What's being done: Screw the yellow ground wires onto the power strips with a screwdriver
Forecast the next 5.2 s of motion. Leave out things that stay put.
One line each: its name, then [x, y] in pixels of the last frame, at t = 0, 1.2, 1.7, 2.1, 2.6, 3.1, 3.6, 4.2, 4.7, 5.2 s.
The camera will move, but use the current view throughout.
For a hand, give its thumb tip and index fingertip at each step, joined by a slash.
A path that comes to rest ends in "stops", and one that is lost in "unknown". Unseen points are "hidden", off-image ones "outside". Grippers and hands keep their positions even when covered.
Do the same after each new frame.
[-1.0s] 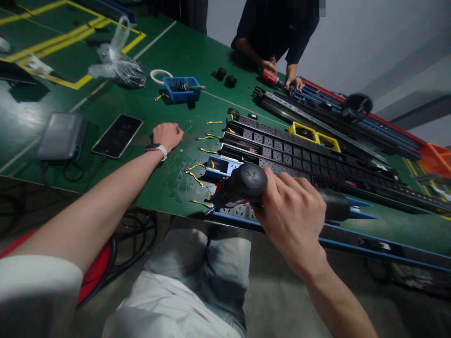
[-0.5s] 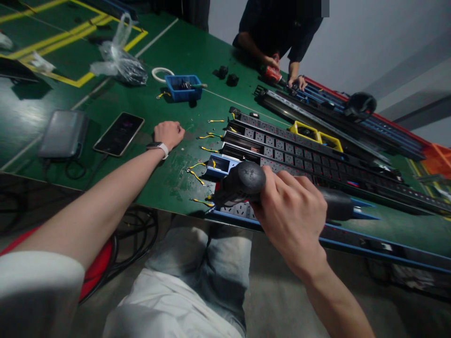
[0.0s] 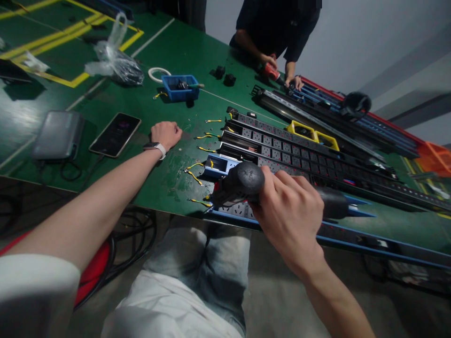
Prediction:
black cordless screwdriver: [249, 186] [276, 206] [276, 200] [267, 181] [240, 172] [231, 181] [238, 179] [241, 180] [242, 180] [247, 177]
right hand: [259, 184]/[259, 179] [280, 207]/[284, 209] [275, 202]/[284, 205] [267, 189]/[280, 191] [254, 178]/[250, 165] [244, 179]/[239, 170] [254, 178]/[246, 166] [257, 184]/[250, 170] [258, 185]/[250, 171] [259, 186]/[254, 172]

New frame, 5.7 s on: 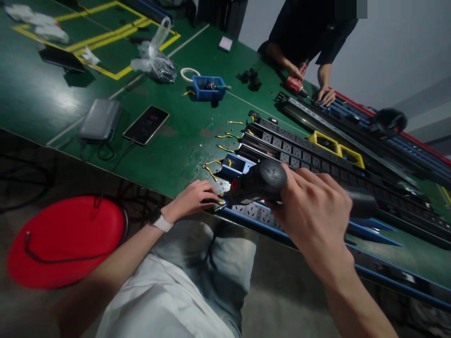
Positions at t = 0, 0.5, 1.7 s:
right hand: [279, 188]/[277, 170] [282, 189]/[280, 173] [287, 189]/[282, 180]

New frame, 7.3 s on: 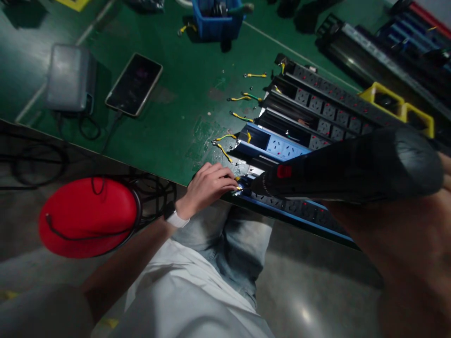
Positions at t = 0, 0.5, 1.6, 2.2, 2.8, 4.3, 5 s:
black cordless screwdriver: [359, 169] [352, 174] [347, 176] [338, 176] [338, 175] [332, 176] [329, 174]
right hand: [345, 177]/[375, 194] [341, 179]/[358, 178] [348, 180]/[355, 172] [359, 173]/[355, 168] [370, 174]/[357, 170] [363, 175]/[357, 176] [363, 175]/[355, 175]

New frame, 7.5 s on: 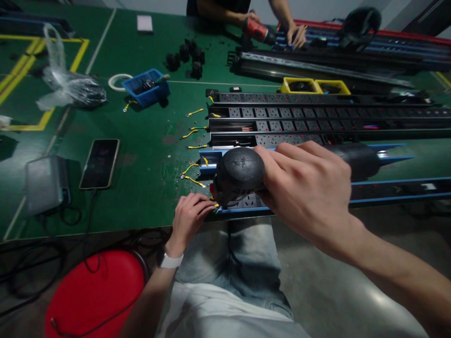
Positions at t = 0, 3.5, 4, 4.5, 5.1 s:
black cordless screwdriver: [242, 175] [235, 187] [246, 177] [240, 176] [240, 176]
right hand: [260, 166]/[257, 167] [252, 183]/[249, 174] [266, 177]/[260, 166] [262, 173]/[258, 165] [266, 168]/[256, 164]

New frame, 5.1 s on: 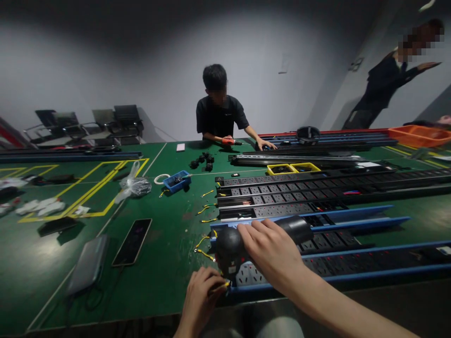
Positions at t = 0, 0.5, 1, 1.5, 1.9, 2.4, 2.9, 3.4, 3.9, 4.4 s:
black cordless screwdriver: [234, 244] [238, 246] [237, 249] [244, 251] [239, 256] [240, 255] [231, 253] [233, 258] [251, 266] [251, 263]
yellow ground wire: [221, 285] hidden hidden hidden hidden [243, 297] [243, 297] [219, 292] [220, 285] [220, 284]
left hand: [224, 282]/[225, 280] [210, 237]/[233, 235] unknown
right hand: [251, 237]/[243, 235] [255, 238]/[247, 241] [259, 245]/[248, 246] [260, 254]/[247, 249] [254, 253]/[243, 249] [245, 244]/[240, 246] [247, 243]/[242, 243] [253, 264]/[244, 247] [263, 288]/[261, 259] [261, 281]/[262, 251]

